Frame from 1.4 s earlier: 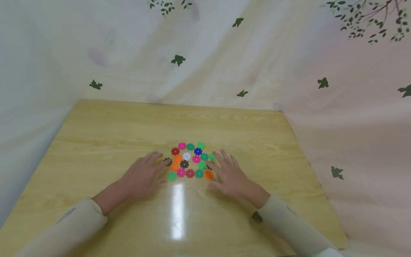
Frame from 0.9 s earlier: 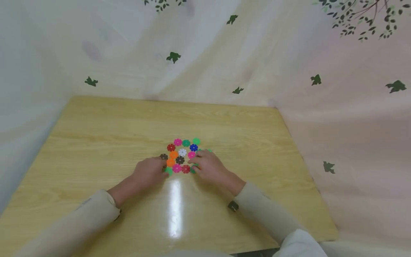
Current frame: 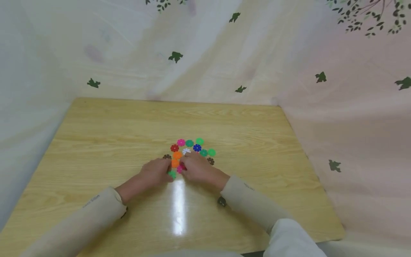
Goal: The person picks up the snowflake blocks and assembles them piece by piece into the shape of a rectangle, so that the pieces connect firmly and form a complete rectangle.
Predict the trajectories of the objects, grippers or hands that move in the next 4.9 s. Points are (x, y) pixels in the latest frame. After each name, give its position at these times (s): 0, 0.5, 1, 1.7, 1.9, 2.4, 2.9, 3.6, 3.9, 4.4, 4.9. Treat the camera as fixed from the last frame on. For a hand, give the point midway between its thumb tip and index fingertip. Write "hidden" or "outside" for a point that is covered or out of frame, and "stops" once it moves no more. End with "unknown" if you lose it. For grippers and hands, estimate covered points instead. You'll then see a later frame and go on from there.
light green snowflake block: (173, 173) (173, 174) (176, 167) (177, 166) (178, 167) (183, 170) (183, 170) (181, 169) (181, 169) (182, 170) (184, 172)
red snowflake block: (190, 170) (190, 170) (190, 170) (190, 170) (190, 170) (190, 170) (190, 170) (188, 169) (188, 168) (189, 160) (188, 155)
left hand: (172, 176) (173, 173) (175, 165) (177, 163) (177, 164) (182, 167) (182, 168) (180, 168) (179, 168) (181, 170) (184, 172)
right hand: (183, 169) (182, 169) (183, 166) (182, 166) (182, 166) (183, 163) (194, 168) (192, 173) (190, 174) (189, 164) (189, 153)

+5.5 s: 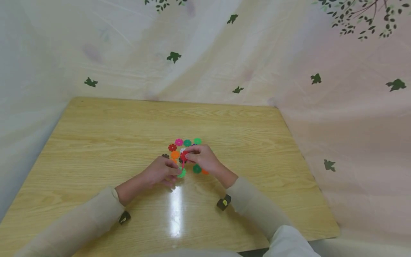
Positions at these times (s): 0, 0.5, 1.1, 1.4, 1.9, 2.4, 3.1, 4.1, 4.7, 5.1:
light green snowflake block: (182, 173) (182, 174) (183, 174) (184, 174) (181, 177) (182, 178) (181, 176) (183, 179) (184, 183) (185, 185)
pink snowflake block: (184, 165) (184, 166) (185, 166) (185, 166) (183, 169) (184, 170) (182, 169) (184, 172) (185, 176) (187, 177)
red snowflake block: (184, 156) (184, 158) (184, 159) (185, 159) (184, 163) (185, 164) (183, 162) (184, 166) (186, 169) (188, 171)
dark green snowflake block: (197, 168) (197, 168) (197, 168) (197, 168) (197, 168) (197, 168) (196, 169) (191, 160) stops
right hand: (185, 154) (186, 156) (186, 158) (186, 158) (185, 162) (192, 160) (195, 170) (191, 160) stops

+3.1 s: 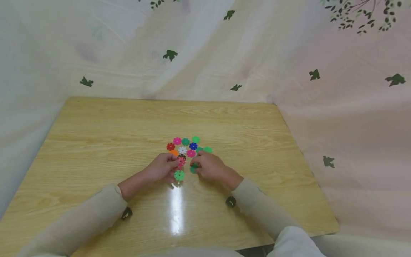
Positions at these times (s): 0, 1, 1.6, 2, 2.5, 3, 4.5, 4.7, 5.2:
light green snowflake block: (179, 175) (181, 178) (182, 182) (183, 184) (181, 185) stops
pink snowflake block: (180, 168) (182, 171) (183, 175) (185, 176) (182, 178) stops
red snowflake block: (181, 161) (182, 165) (184, 169) (186, 170) (184, 171) stops
dark green snowflake block: (194, 168) (188, 159) (188, 160) (188, 162) (185, 163) (185, 164) (183, 164) stops
light green snowflake block: (196, 162) (196, 162) (196, 162) (196, 162) hidden hidden (192, 162) (188, 154) (183, 154)
left hand: (180, 164) (182, 167) (184, 171) (185, 172) (183, 172) stops
right hand: (193, 169) (190, 159) (190, 158) (189, 158) (186, 162) (184, 161) (193, 159) (189, 152) (185, 151)

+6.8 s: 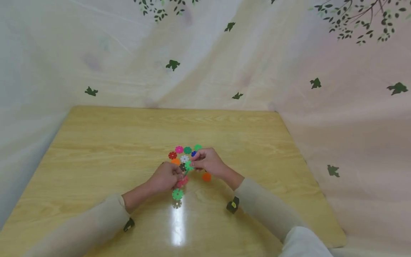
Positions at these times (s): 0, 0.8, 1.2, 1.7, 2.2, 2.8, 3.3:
light green snowflake block: (178, 194) (177, 197) (182, 193) (185, 201) (185, 209) (185, 212) (182, 211)
pink snowflake block: (180, 186) (180, 189) (183, 185) (185, 192) (185, 200) (185, 204) (182, 202)
red snowflake block: (183, 181) (182, 184) (185, 178) (186, 185) (185, 192) (184, 196) (181, 194)
dark green snowflake block: (186, 174) (185, 177) (186, 171) (186, 178) (185, 185) (185, 188) (182, 187)
light green snowflake block: (189, 166) (187, 169) (189, 164) (187, 170) (186, 178) stops
right hand: (191, 163) (189, 166) (191, 161) (190, 167) (187, 175) (201, 181) (206, 183)

